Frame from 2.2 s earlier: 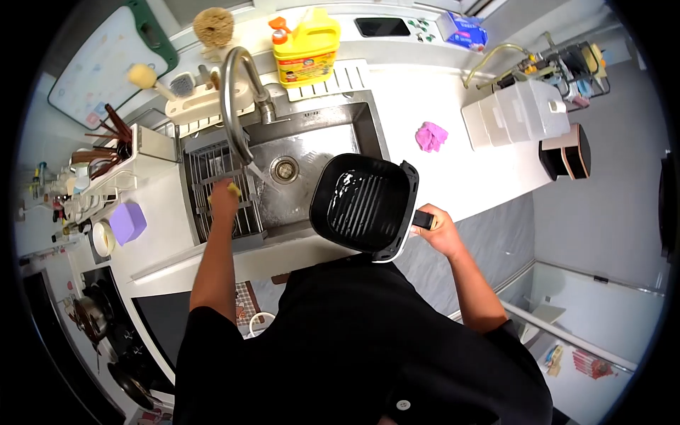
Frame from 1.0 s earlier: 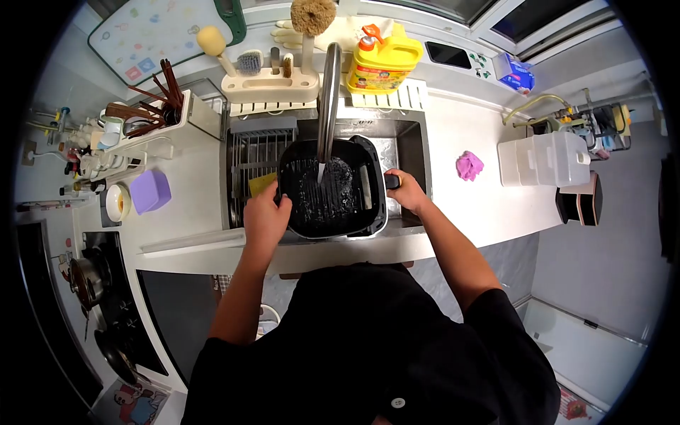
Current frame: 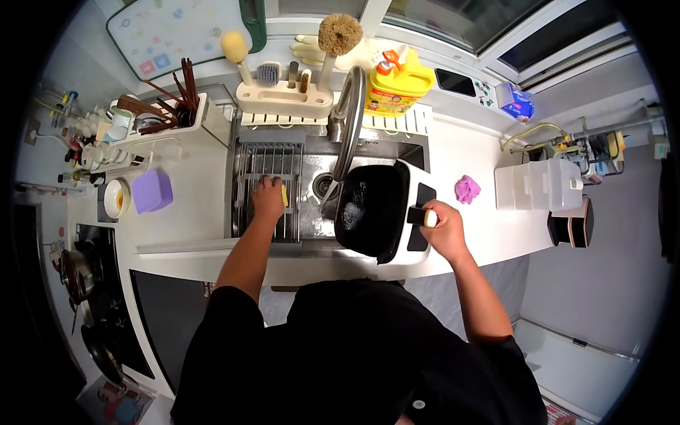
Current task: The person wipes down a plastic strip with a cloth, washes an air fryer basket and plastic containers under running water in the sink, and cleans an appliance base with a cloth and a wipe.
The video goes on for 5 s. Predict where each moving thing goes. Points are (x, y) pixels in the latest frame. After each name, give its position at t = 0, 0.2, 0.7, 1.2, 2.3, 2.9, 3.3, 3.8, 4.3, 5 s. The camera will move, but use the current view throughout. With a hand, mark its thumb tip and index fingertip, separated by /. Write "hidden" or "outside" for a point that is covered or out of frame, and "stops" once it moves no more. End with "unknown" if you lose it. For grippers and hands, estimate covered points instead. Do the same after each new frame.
black and white air fryer basket: (382, 212) (392, 217) (417, 214) (421, 231) (412, 227) (414, 229) (412, 231) (415, 231) (414, 230) (415, 224)
yellow sponge: (283, 195) (283, 196) (339, 199) (334, 203) hidden (328, 220) (332, 223) (331, 223) (287, 99) (293, 95)
left hand: (281, 204)/(278, 179) (280, 202)/(277, 187) (342, 194)/(336, 184) (335, 203)/(332, 192) (334, 194)/(327, 201) (331, 223)/(329, 213) (337, 218)/(327, 222) (335, 228)/(327, 224) (280, 97)/(288, 88) (291, 104)/(292, 98)
right hand: (426, 222)/(426, 214) (438, 222)/(438, 212) (441, 224)/(450, 210) (439, 236)/(451, 227) (431, 236)/(445, 228) (432, 239)/(445, 229) (429, 241)/(442, 230) (433, 241)/(446, 231) (431, 244)/(444, 234) (424, 230)/(438, 219)

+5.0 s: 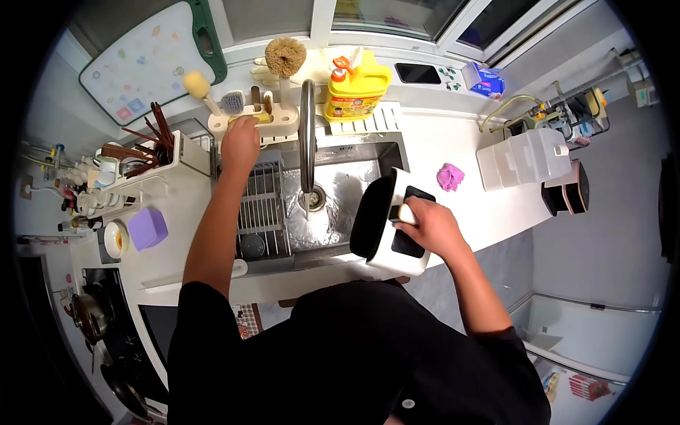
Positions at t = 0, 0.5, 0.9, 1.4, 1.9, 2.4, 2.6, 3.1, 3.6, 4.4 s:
black and white air fryer basket: (391, 221) (376, 203) (340, 204) (311, 213) (300, 218) (354, 213) (379, 209) (415, 194) (417, 215) (553, 269)
left hand: (256, 128)/(256, 121) (316, 206)/(320, 208) (298, 212)/(294, 205) (272, 228)/(266, 213) (256, 237)/(252, 228) (303, 219)/(309, 215) (309, 198)/(312, 193) (322, 151)/(329, 148) (323, 147)/(323, 144) (408, 209)/(408, 210)
right hand: (401, 226)/(413, 213) (367, 206)/(365, 194) (391, 214)/(396, 201) (359, 222)/(352, 211) (352, 223)/(346, 212) (386, 219)/(393, 207) (380, 218)/(392, 200) (385, 232)/(384, 229) (384, 246)/(386, 241) (554, 286)/(556, 286)

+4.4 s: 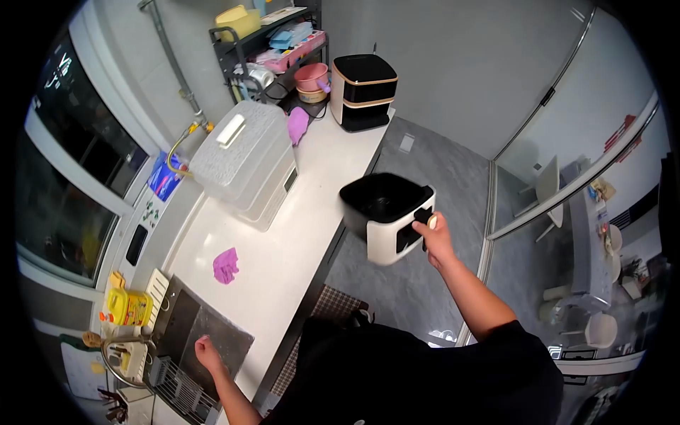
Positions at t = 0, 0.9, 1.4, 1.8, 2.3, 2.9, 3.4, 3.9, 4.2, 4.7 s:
black and white air fryer basket: (387, 212) (381, 123) (349, 141) (254, 280) (149, 352) (135, 350) (134, 350) (135, 351) (136, 351) (144, 350)
left hand: (204, 339)/(207, 337) (340, 137)/(337, 124) (361, 181)/(349, 182) (285, 323)/(277, 327) (177, 394)/(174, 368) (161, 389)/(159, 364) (159, 389)/(157, 363) unknown
right hand: (415, 224)/(421, 215) (396, 141)/(405, 139) (377, 116)/(373, 106) (223, 240)/(204, 230) (257, 277)/(236, 269) (404, 241)/(403, 233) (373, 247)/(369, 245) (393, 240)/(391, 236) (379, 246)/(377, 244) (386, 244)/(386, 241)

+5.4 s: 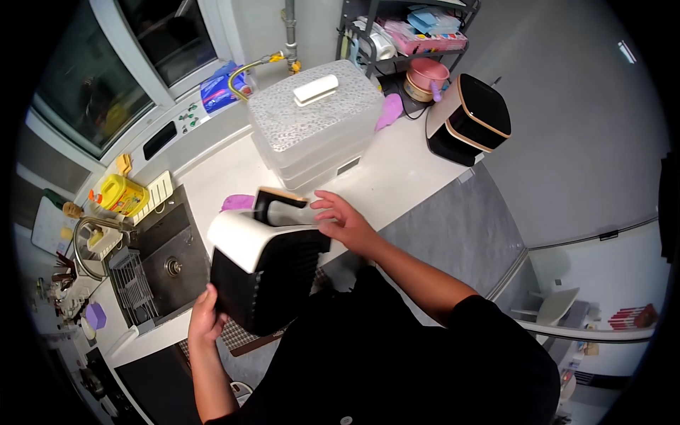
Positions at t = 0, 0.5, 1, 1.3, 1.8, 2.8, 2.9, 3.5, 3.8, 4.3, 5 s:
black and white air fryer basket: (266, 268) (412, 217) (438, 215) (395, 244) (360, 282) (231, 237) (205, 231) (205, 186) (216, 185) (221, 187) (221, 187)
pink cloth: (238, 203) (238, 203) (233, 209) (225, 197) (264, 195) (225, 245) (214, 249) (238, 283) (280, 263) (327, 217) (330, 205)
left hand: (210, 281)/(227, 287) (372, 217)/(374, 226) (262, 208)/(247, 198) (221, 197)/(213, 187) (265, 198)/(264, 182) (225, 248)/(213, 231) (238, 252)/(228, 237) (246, 287)/(231, 270) (289, 264)/(285, 250) (319, 223)/(322, 211) (312, 299)/(312, 293)
right hand: (320, 228)/(318, 195) (467, 179)/(461, 175) (489, 225)/(482, 205) (463, 260)/(462, 250) (417, 298)/(419, 294) (265, 212)/(281, 194) (222, 203)/(236, 194) (209, 207)/(215, 196) (234, 217)/(242, 204) (325, 225)/(321, 217) (330, 213)/(339, 186)

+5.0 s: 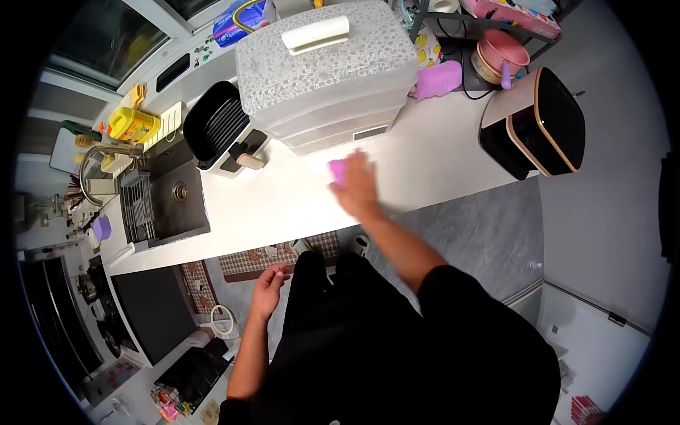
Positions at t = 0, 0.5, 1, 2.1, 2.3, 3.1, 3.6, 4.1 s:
pink cloth: (341, 170) (427, 143) (273, 199) (390, 176) (254, 205) (221, 244) (204, 239) (232, 230)
clear plastic lid with white handle: (321, 51) (321, 51) (321, 51) (321, 51) (321, 51) (321, 51) (321, 51) (307, 51)
left hand: (282, 273)/(286, 265) (281, 273)/(285, 266) (253, 282)/(258, 277) (209, 271)/(212, 265) (210, 276)/(213, 270) (187, 292)/(189, 287) (157, 269)/(160, 263) (171, 217)/(175, 205)
right hand: (333, 183)/(353, 154) (431, 145)/(430, 138) (273, 198)/(273, 199) (376, 183)/(374, 171) (248, 208)/(245, 206) (210, 250)/(209, 249) (196, 246)/(194, 245) (259, 63)/(215, 30)

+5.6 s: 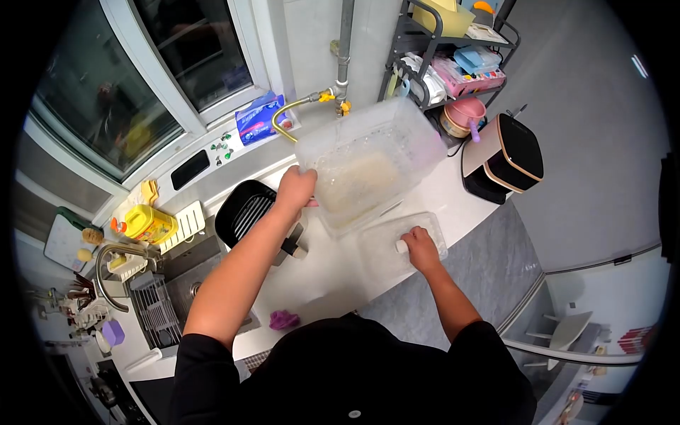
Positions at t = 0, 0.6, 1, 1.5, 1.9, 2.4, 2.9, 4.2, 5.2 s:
clear plastic lid with white handle: (402, 245) (387, 250) stops
clear perforated plastic tray: (370, 157) (254, 193) (232, 225) (226, 265) (215, 345) (196, 350) (216, 358) stops
clear perforated plastic tray: (363, 197) (368, 181) (365, 181) (370, 176) (373, 172) (255, 226) (187, 301) (177, 314) (188, 304)
left hand: (316, 173)/(308, 171) (191, 232)/(196, 223) (190, 264)/(193, 256) (187, 308)/(188, 295) (190, 376)/(186, 361) (176, 376)/(174, 365) (151, 354)/(145, 344) (139, 331)/(135, 321) (150, 320)/(150, 308)
right hand: (413, 245)/(404, 239) (391, 187)/(406, 191) (391, 196)/(399, 183) (399, 187)/(397, 185) (403, 186)/(402, 184) (261, 248)/(259, 240) (179, 317)/(187, 297) (172, 310)/(170, 306) (169, 295)/(164, 289)

